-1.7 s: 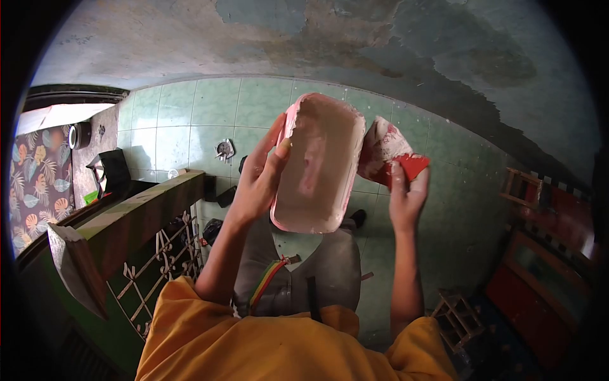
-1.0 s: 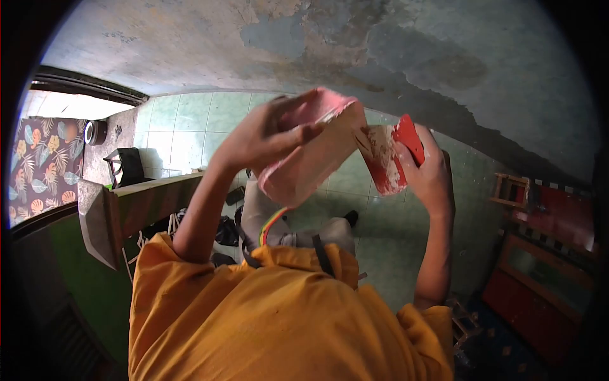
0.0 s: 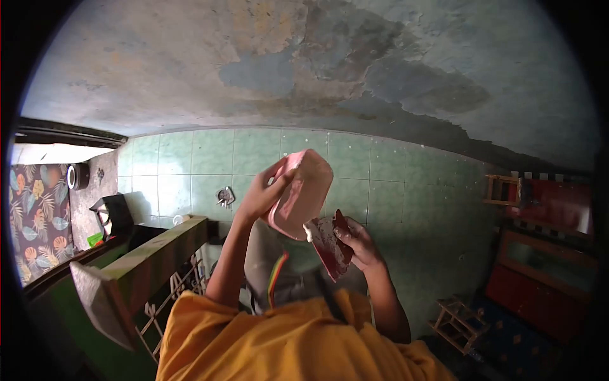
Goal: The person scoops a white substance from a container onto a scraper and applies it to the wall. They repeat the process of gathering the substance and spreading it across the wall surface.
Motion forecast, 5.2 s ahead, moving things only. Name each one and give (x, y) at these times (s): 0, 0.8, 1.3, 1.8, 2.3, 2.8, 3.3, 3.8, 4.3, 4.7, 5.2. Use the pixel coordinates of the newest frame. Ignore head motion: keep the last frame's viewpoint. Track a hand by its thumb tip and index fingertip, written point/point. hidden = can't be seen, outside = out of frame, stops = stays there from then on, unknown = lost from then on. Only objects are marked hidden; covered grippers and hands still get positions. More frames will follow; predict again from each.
pink plastic container: (299, 193) (279, 205) (276, 201) (269, 210) (249, 206) (249, 212) (244, 214) (246, 220) (249, 219) (254, 219) (253, 214)
red plastic scraper: (329, 242) (333, 102) (327, 104) (319, 100) (312, 103) (313, 90) (308, 88) (319, 79) (309, 76) (320, 52) (312, 69)
left hand: (291, 171)/(285, 159) (262, 197)/(261, 189) (258, 193)/(258, 187) (250, 201)/(253, 194) (229, 196)/(237, 189) (225, 204)/(232, 196) (221, 207)/(227, 196) (221, 215)/(227, 201) (224, 211)/(229, 199) (229, 212)/(233, 199) (227, 208)/(232, 193)
right hand: (338, 228)/(332, 218) (330, 111)/(331, 98) (329, 114)/(327, 100) (321, 112)/(319, 97) (318, 111)/(316, 96) (316, 105)/(312, 87) (316, 98)/(312, 81) (326, 91)/(322, 71) (315, 90)/(309, 70) (321, 69)/(318, 47) (311, 85)/(306, 66)

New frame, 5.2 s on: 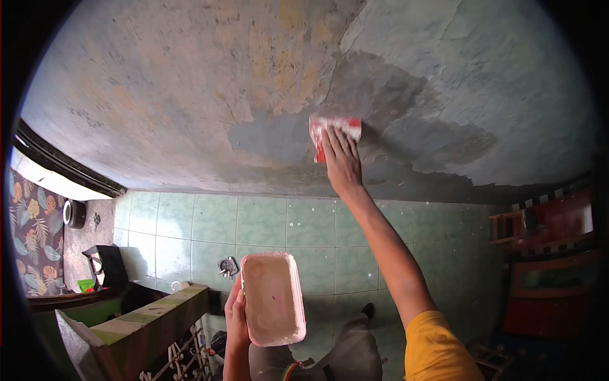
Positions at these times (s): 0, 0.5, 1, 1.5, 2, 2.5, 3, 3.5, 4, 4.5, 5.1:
pink plastic container: (272, 298) (281, 266) (442, 255) (470, 208) (427, 159) (420, 164) (449, 182) (478, 192) (472, 178) (441, 123) (374, 119)
red plastic scraper: (331, 133) (376, 248) (509, 255) (536, 203) (451, 154) (452, 148) (482, 217) (501, 193) (526, 155) (500, 144) (488, 113)
left hand: (242, 291)/(246, 273) (224, 247)/(241, 214) (412, 232)/(409, 203) (461, 187)/(422, 143) (382, 128)/(364, 102) (386, 122)/(372, 104) (425, 147)/(409, 126) (467, 161)/(437, 139) (439, 130)/(432, 127) (354, 47)/(379, 64) (288, 46)/(315, 66)
right hand: (330, 151)/(326, 130) (402, 243)/(391, 224) (526, 248)/(517, 233) (547, 208)/(543, 195) (461, 161)/(468, 135) (465, 140)/(468, 147) (500, 211)/(491, 203) (514, 188)/(506, 180) (540, 167)/(535, 159) (511, 191)/(512, 157) (503, 138)/(506, 129)

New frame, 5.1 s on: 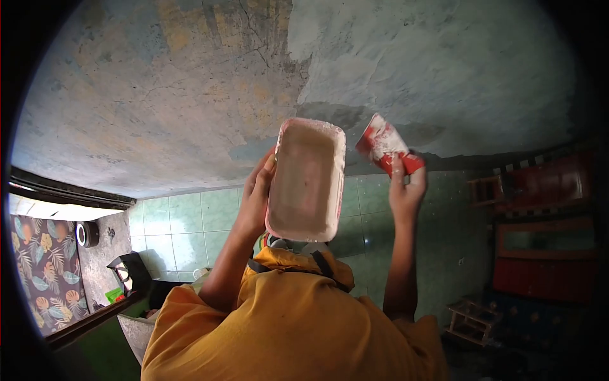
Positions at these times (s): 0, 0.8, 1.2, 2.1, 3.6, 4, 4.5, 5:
pink plastic container: (305, 180) (291, 189) (293, 203) (343, 193) (303, 197) (312, 192) hidden hidden
red plastic scraper: (386, 148) (333, 208) (321, 229) (403, 177) hidden hidden hidden hidden
left hand: (268, 162)/(280, 150) (303, 161)/(304, 151) (306, 175)/(303, 178) (316, 182)/(331, 174) (269, 188)/(289, 177) (276, 186)/(293, 173) unknown
right hand: (395, 162)/(400, 155) (329, 191)/(334, 178) (317, 216)/(312, 208) (415, 178)/(408, 167) unknown

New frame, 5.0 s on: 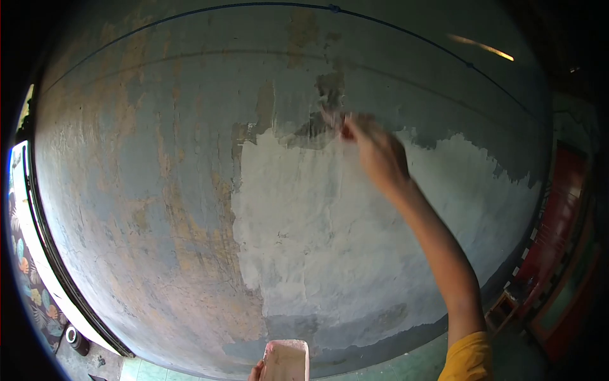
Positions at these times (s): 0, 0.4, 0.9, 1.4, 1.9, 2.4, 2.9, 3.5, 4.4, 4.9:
red plastic scraper: (343, 124) (344, 146) (312, 131) (278, 117) (274, 105) (261, 112) (254, 125) (245, 200) (250, 199) (254, 165)
right hand: (362, 140)/(350, 122) (361, 157)/(349, 140) (331, 143)/(321, 123) (300, 129)/(287, 109) (286, 121)/(278, 103) (276, 128)/(267, 113) (264, 135)/(262, 129) (260, 199)/(245, 186) (259, 182)/(252, 178) (272, 169)/(263, 155)

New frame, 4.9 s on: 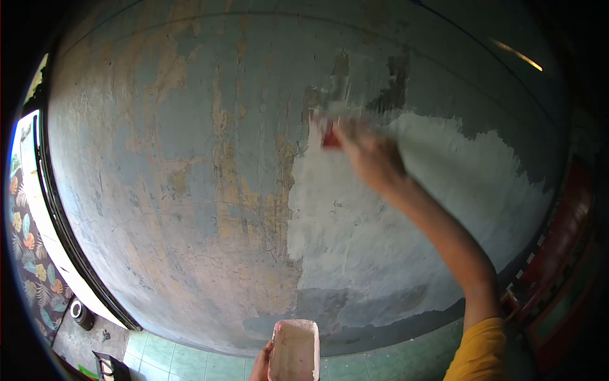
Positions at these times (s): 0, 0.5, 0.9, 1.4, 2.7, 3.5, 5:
pink plastic container: (295, 350) (296, 348) (297, 347) (338, 333) (364, 341) (330, 342) (299, 335)
red plastic scraper: (331, 130) (335, 107) (328, 198) (378, 313) (373, 347) (356, 330) (327, 76)
right hand: (351, 135)/(341, 120) (353, 118)/(339, 106) (341, 203)/(334, 191) (388, 307)/(381, 304) (377, 346)/(377, 339) (363, 325)/(363, 322) (343, 94)/(336, 82)

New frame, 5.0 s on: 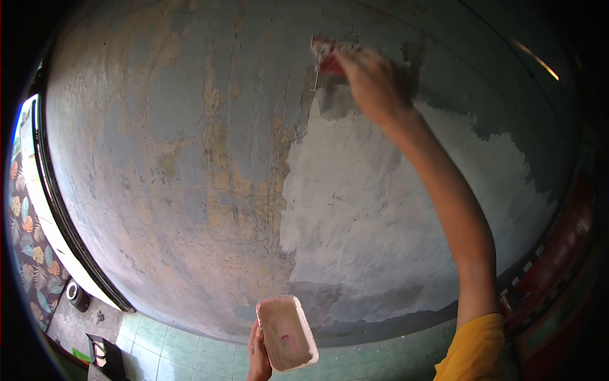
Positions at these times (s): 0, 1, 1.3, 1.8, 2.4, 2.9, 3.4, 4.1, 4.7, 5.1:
pink plastic container: (286, 332) (292, 329) (291, 332) (287, 335) (303, 336) (324, 336) (328, 338) (349, 341) (356, 333) (351, 330)
red plastic scraper: (332, 55) (370, 77) (368, 63) (396, 60) (415, 77) (411, 65) (437, 80) (422, 155) (412, 196) (380, 305)
left hand: (255, 331)/(266, 319) (262, 326)/(271, 315) (260, 329)/(270, 317) (257, 332)/(267, 322) (272, 333)/(281, 320) (295, 335)/(302, 323) (301, 337)/(306, 325) (326, 342)/(328, 330) (333, 333)/(333, 321) (322, 328)/(324, 314)
right hand: (350, 77)/(343, 63) (386, 99)/(374, 79) (385, 83)/(373, 66) (407, 84)/(393, 67) (427, 105)/(418, 84) (426, 90)/(417, 75) (449, 103)/(439, 86) (435, 159)/(426, 145) (417, 210)/(412, 199) (394, 300)/(386, 295)

